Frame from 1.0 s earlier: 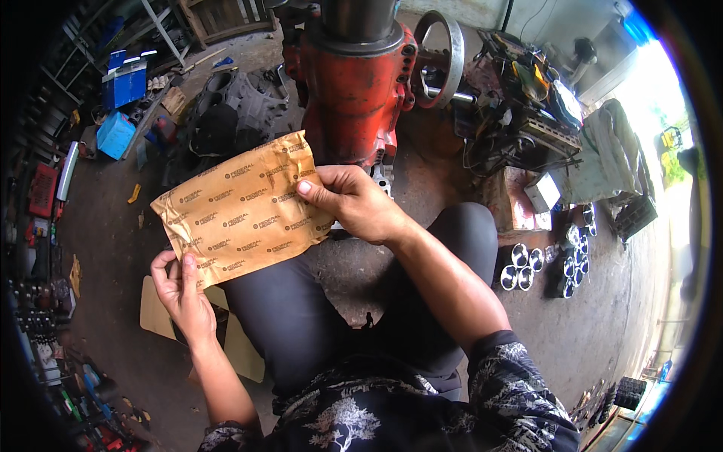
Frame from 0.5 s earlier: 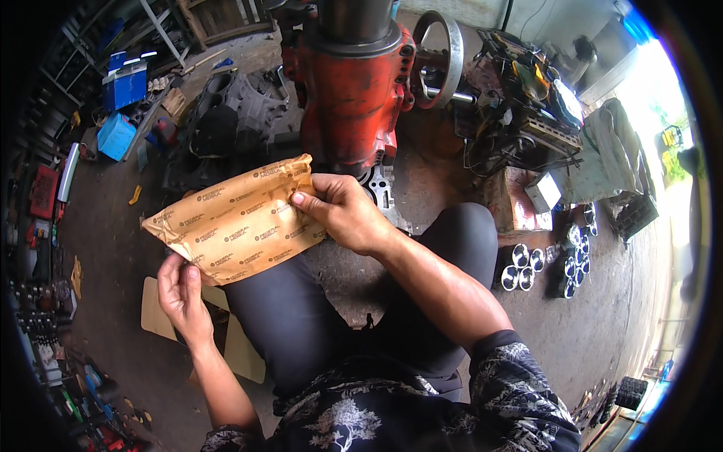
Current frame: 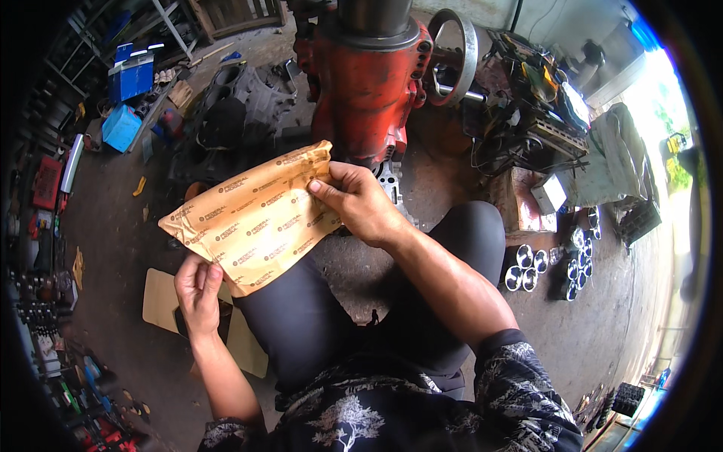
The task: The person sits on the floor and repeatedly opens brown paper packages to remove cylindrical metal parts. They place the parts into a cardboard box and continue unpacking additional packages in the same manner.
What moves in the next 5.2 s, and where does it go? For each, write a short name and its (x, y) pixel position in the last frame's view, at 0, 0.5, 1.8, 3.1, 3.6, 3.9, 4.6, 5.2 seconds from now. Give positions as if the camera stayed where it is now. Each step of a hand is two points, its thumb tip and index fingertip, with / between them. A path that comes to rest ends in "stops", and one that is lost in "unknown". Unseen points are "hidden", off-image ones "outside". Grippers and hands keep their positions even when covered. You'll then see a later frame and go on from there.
brown printed wrapping paper: (253, 218) (259, 208) (256, 216) (268, 240) (262, 233) (259, 223) (317, 294) (288, 247)
left hand: (211, 266)/(215, 252) (215, 254)/(214, 252) (193, 249)/(197, 236) (184, 249)/(197, 245) (167, 255)/(188, 244) (169, 246)/(187, 244) (273, 299)/(253, 258) (234, 254)/(238, 250)
right hand: (311, 180)/(302, 185) (322, 165)/(312, 160) (314, 182)/(303, 180) (306, 200)/(292, 198) (307, 173)/(286, 186) (311, 166)/(295, 179) (316, 267)/(312, 249) (314, 227)/(308, 221)

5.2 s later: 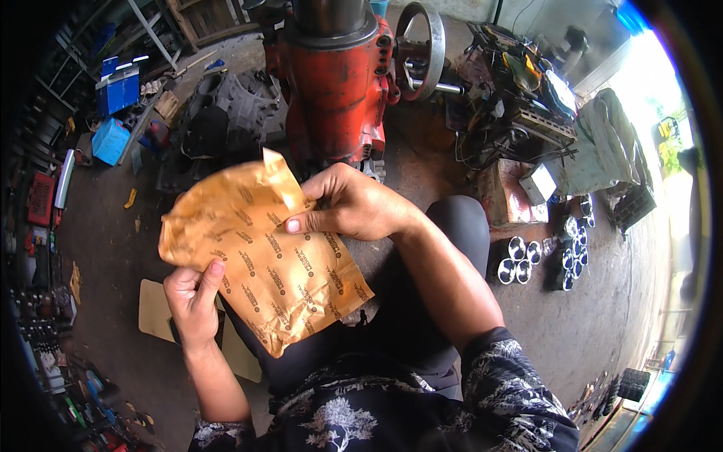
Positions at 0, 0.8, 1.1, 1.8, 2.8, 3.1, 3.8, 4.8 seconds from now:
brown printed wrapping paper: (265, 251) (281, 248) (266, 229) (222, 275) (115, 275) (139, 298) (168, 313) (176, 316)
open cardboard box: (219, 332) (219, 332) (219, 332) (219, 332) (219, 332) (196, 335) (206, 341) (184, 351)
left hand: (215, 261)/(219, 256) (232, 255)/(230, 234) (254, 257)/(204, 219) (217, 325)/(182, 297) (167, 325)/(155, 321) (190, 333)/(173, 333) (189, 363)/(194, 358) (175, 337)/(188, 317)
right hand: (288, 229)/(283, 224) (335, 209)/(300, 214) (303, 207)/(289, 166) (261, 277)/(229, 251) (152, 271)/(145, 257) (150, 292)/(147, 280) (182, 306)/(174, 295) (190, 337)/(187, 327)

